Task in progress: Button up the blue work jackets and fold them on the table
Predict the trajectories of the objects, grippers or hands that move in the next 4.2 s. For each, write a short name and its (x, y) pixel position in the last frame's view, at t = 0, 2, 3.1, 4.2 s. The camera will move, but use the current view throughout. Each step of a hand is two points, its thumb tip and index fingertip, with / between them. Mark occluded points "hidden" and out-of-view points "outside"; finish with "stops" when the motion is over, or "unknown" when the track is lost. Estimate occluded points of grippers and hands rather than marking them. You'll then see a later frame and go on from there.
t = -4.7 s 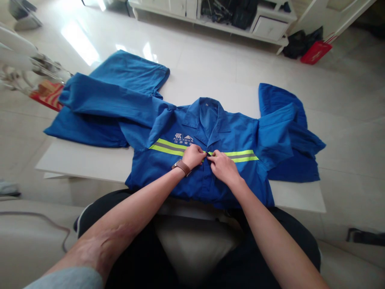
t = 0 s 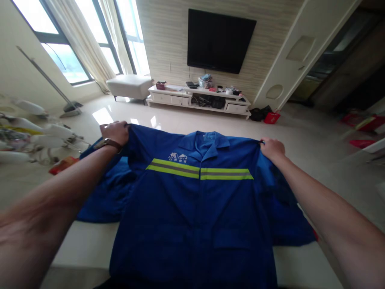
blue work jacket with reflective stripes: (197, 205) (197, 211) (195, 213) (194, 210)
left hand: (133, 127)/(128, 127) (185, 244)/(197, 230) (187, 245)/(197, 231) (178, 205)/(182, 194)

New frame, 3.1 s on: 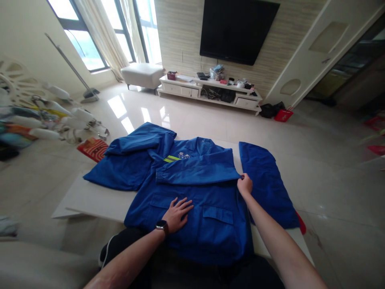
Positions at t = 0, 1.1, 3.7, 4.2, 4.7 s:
left hand: (185, 215)/(195, 206) (180, 184)/(184, 177) (137, 112)/(140, 115) (170, 172)/(178, 162) (161, 167)/(163, 160)
right hand: (240, 180)/(240, 176) (227, 162)/(228, 157) unknown

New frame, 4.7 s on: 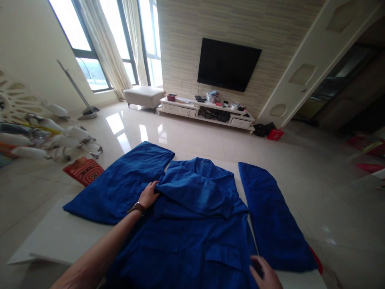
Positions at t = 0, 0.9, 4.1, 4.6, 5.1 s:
blue work jacket with reflective stripes: (192, 221) (192, 219) (194, 240) outside (376, 231)
right hand: (247, 263)/(247, 257) (234, 210)/(235, 215) (258, 282)/(258, 274) outside outside

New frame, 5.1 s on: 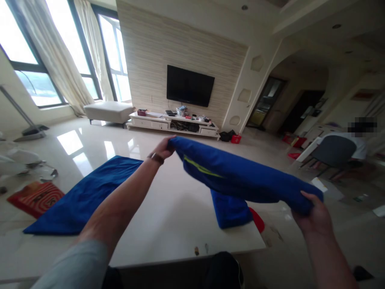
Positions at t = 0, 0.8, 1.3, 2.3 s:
blue work jacket with reflective stripes: (244, 175) (230, 196) stops
left hand: (176, 138)/(177, 138) (149, 216)/(149, 211) (152, 246)/(151, 221) (100, 230)/(104, 225)
right hand: (299, 192)/(300, 184) (227, 217)/(228, 222) (214, 218)/(221, 208) (229, 231)/(230, 224)

